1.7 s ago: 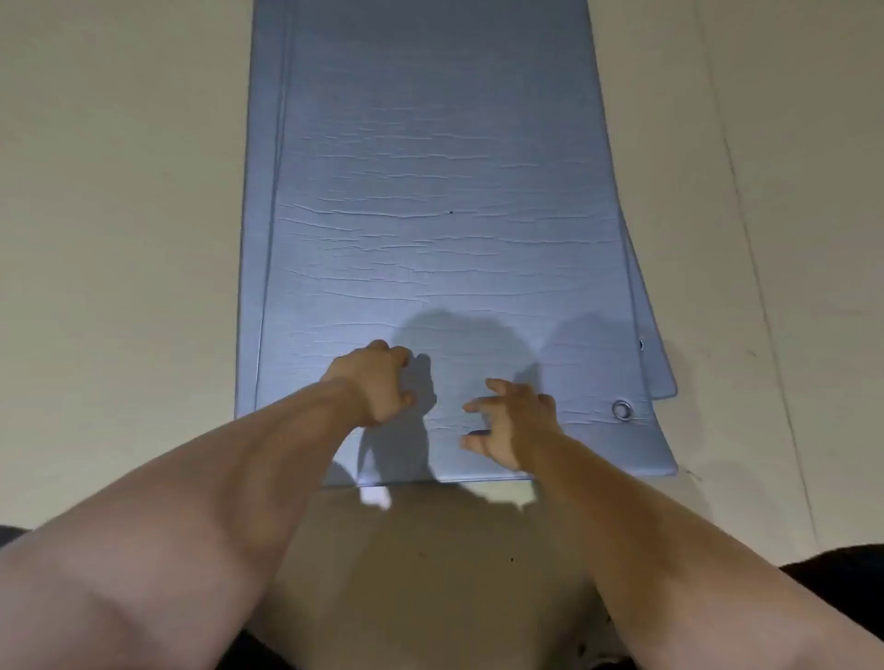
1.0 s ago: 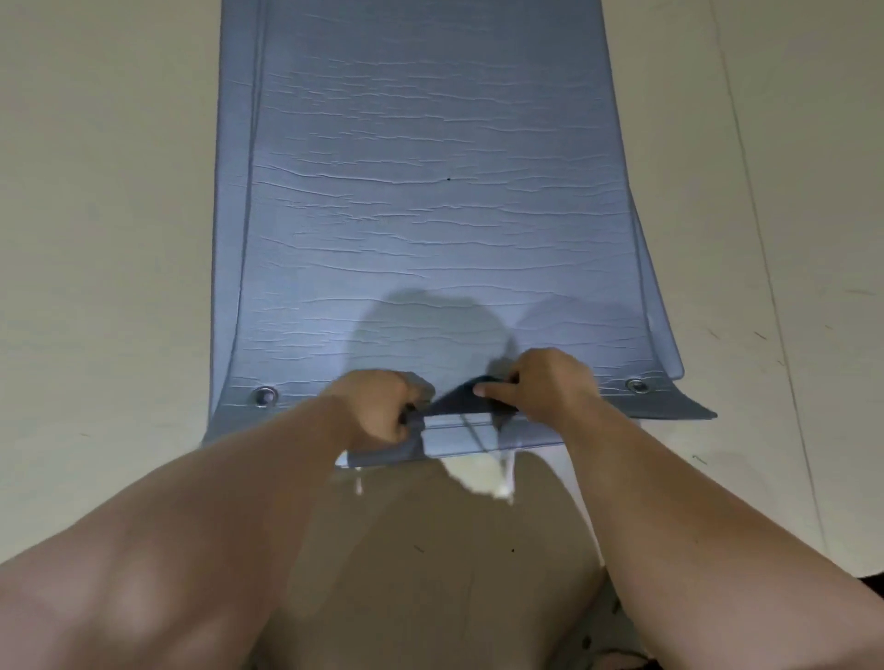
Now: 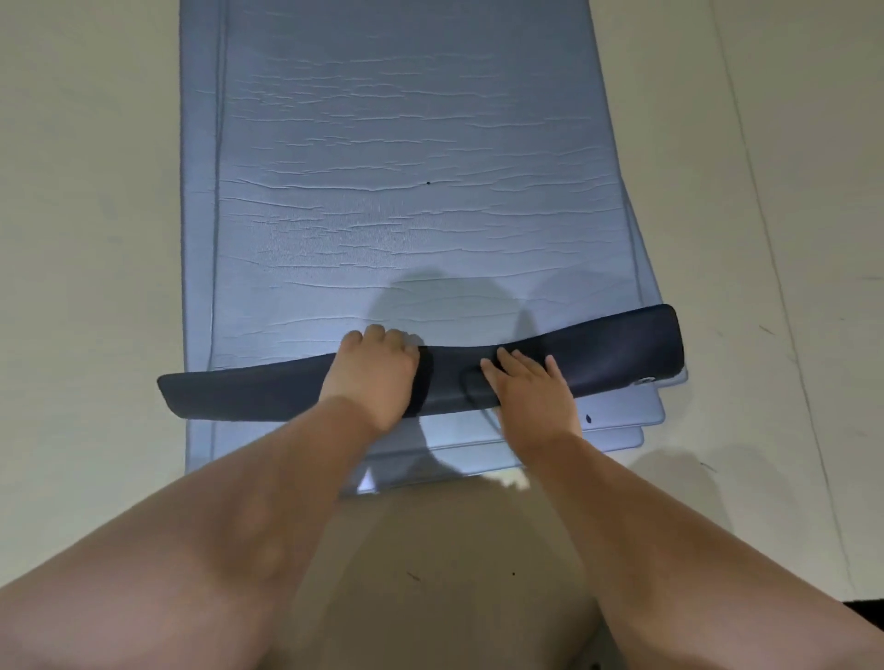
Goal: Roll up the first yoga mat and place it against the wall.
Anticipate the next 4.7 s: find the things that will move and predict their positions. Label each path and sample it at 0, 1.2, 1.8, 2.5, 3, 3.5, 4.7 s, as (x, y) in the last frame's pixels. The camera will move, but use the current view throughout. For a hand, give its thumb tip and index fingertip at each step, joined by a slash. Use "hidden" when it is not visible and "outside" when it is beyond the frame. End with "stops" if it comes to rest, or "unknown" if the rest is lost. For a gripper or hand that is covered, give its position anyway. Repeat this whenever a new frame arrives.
blue-gray yoga mat with black underside: (417, 193) (412, 214) (415, 215) (412, 209) (420, 219) (406, 201) (397, 205)
left hand: (386, 374)/(400, 346) (379, 363)/(371, 339) (367, 342)/(376, 327) (398, 363)/(403, 336) (407, 444)/(400, 360) (437, 386)/(404, 282) (413, 412)/(374, 331)
right hand: (509, 399)/(485, 345) (486, 359)/(483, 346) (480, 381)/(462, 329) (474, 366)/(461, 335) (464, 379)/(455, 360) (462, 403)/(475, 321) (485, 348)/(462, 326)

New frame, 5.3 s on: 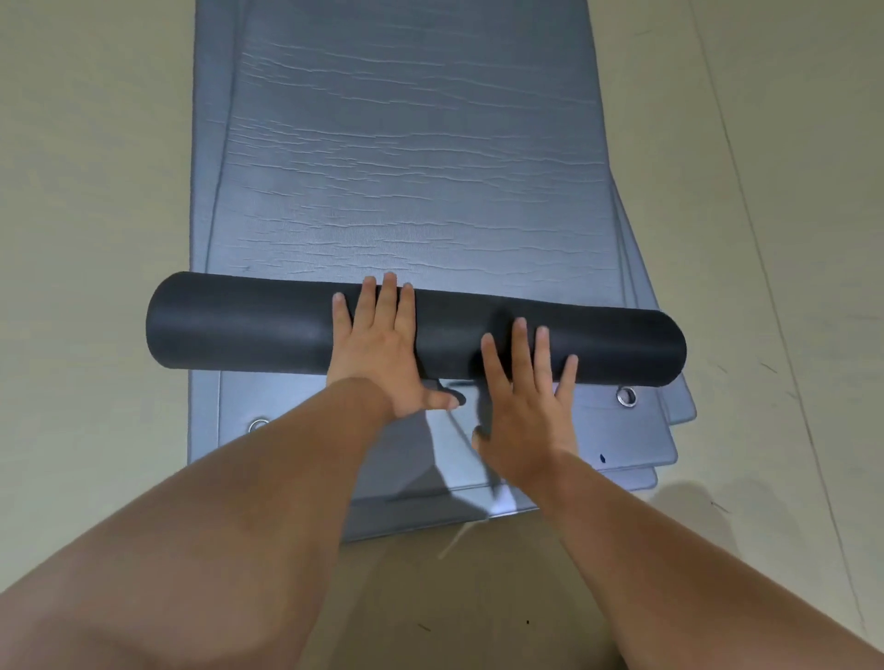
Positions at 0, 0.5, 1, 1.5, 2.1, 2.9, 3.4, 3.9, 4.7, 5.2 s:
blue-gray yoga mat with black underside: (417, 228) (429, 199) (429, 179) (424, 252) (419, 258) (428, 210) (424, 168) (422, 181) (429, 310) (435, 283)
left hand: (465, 391)/(403, 277) (455, 362)/(406, 252) (451, 337)/(408, 219) (436, 456)/(375, 337) (438, 440)/(388, 304) (438, 359)/(405, 225) (413, 290)/(417, 163) (389, 264)/(403, 182) (433, 465)/(418, 338) (428, 375)/(427, 264)
right hand: (468, 422)/(499, 332) (458, 347)/(488, 222) (502, 306)/(482, 219) (464, 431)/(443, 353) (446, 440)/(462, 346) (434, 356)/(475, 258) (430, 304)/(462, 179) (463, 275)/(446, 188) (475, 416)/(455, 304) (504, 398)/(516, 281)

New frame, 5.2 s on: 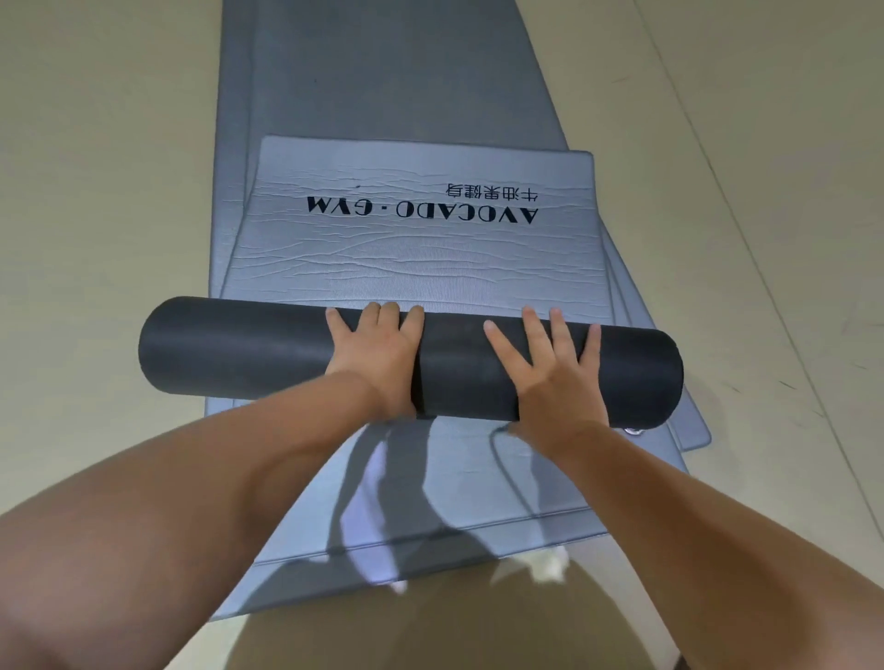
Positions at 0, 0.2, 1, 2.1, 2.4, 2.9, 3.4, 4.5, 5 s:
blue-gray yoga mat with black underside: (421, 325) (428, 310) (424, 277) (384, 362) (385, 350) (389, 300) (392, 260) (384, 404) (392, 397)
left hand: (420, 413)/(413, 308) (418, 408)/(433, 286) (417, 345)/(432, 235) (371, 440)/(395, 313) (373, 405)/(387, 281) (418, 353)/(384, 247) (412, 323)/(395, 217) (376, 416)/(374, 316) (360, 366)/(334, 365)
right hand: (499, 432)/(496, 317) (510, 390)/(488, 276) (501, 343)/(487, 247) (454, 407)/(424, 305) (397, 435)/(417, 334) (410, 361)/(428, 280) (437, 305)/(432, 219) (364, 428)/(424, 335) (388, 424)/(403, 365)

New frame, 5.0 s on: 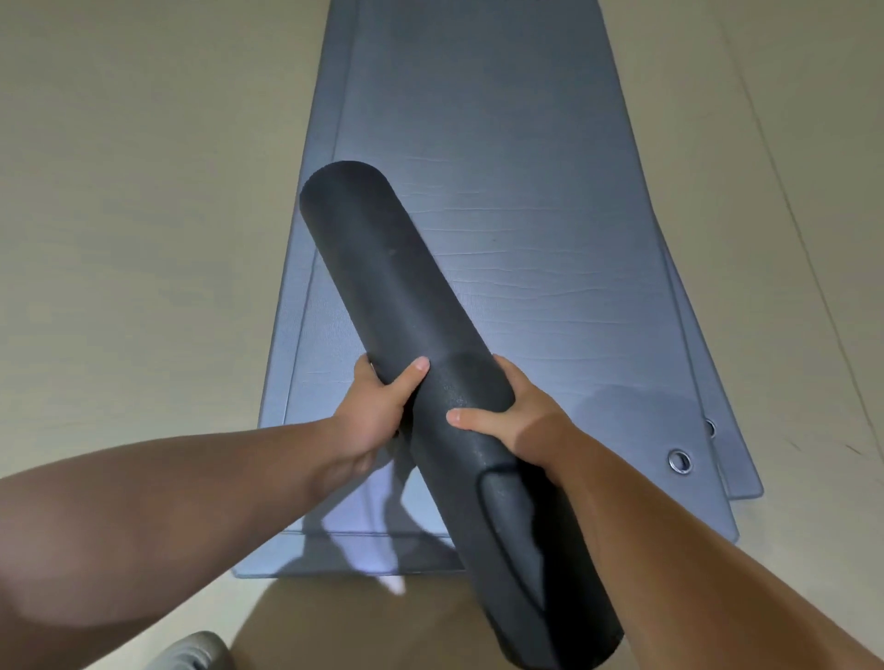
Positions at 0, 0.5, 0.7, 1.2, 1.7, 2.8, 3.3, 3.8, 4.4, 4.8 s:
blue-gray yoga mat with black underside: (450, 394) (483, 363) (497, 264) hidden hidden hidden hidden hidden outside outside
left hand: (424, 359)/(396, 355) (458, 347)/(423, 350) (467, 294)/(425, 291) unknown
right hand: (448, 418)/(465, 364) (457, 381)/(470, 343) (468, 340)/(486, 290) unknown

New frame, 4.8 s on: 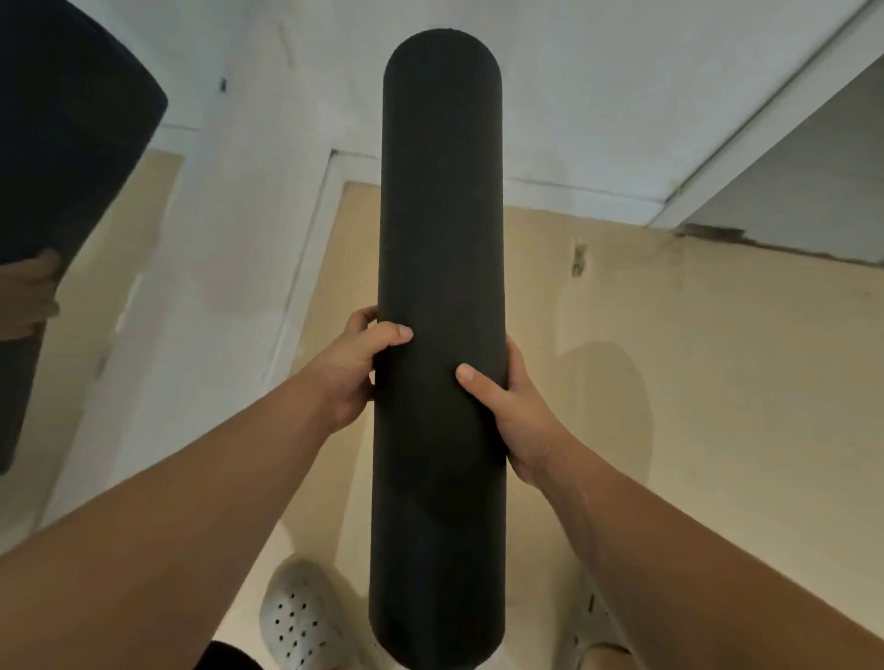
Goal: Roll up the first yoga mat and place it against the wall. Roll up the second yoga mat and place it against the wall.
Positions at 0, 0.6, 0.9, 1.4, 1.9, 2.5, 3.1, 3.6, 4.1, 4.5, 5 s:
blue-gray yoga mat with black underside: (441, 352) (418, 364) (388, 354) (342, 354) (311, 319) (356, 241) (356, 241) (356, 241) hidden hidden hidden
left hand: (416, 333)/(400, 314) (406, 336)/(415, 348) (370, 330)/(369, 319) (345, 327)/(343, 310) (319, 313)/(312, 300) (401, 303)/(357, 273) unknown
right hand: (447, 363)/(480, 327) (422, 368)/(453, 343) (386, 360)/(434, 336) (353, 348)/(395, 328) (302, 316)/(367, 298) (457, 312)/(472, 294) unknown

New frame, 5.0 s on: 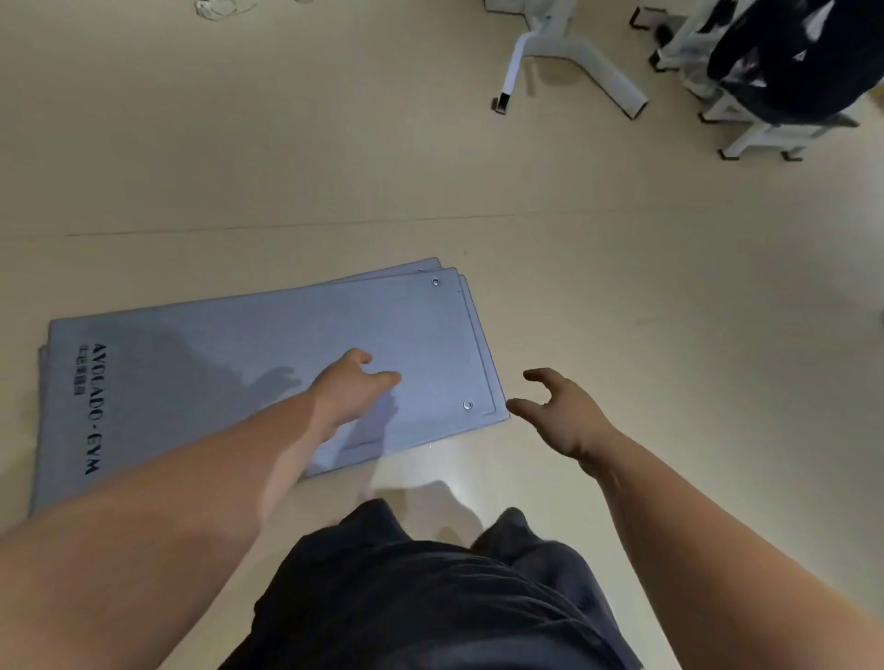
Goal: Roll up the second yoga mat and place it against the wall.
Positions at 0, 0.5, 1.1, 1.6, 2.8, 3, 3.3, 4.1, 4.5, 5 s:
blue-gray yoga mat with black underside: (269, 373) (269, 373) (269, 373) (269, 373) (362, 366) (361, 369) (350, 368) (348, 383) stops
left hand: (396, 369)/(367, 355) (459, 291)/(428, 307) (489, 283)/(468, 313) (503, 313)/(490, 336) (490, 371)/(469, 373) (483, 368)/(477, 374) (467, 373)/(469, 376) (462, 402)/(461, 400) (468, 388)/(458, 382) (471, 385)/(456, 384)
right hand: (509, 400)/(524, 372) (532, 233)/(521, 224) (502, 220)/(484, 219) (487, 278)/(472, 281) (474, 339)/(465, 337) (470, 340)/(465, 337) (457, 341)/(463, 337) (472, 328)/(460, 339) (464, 340)/(447, 343) (457, 339)/(440, 346)

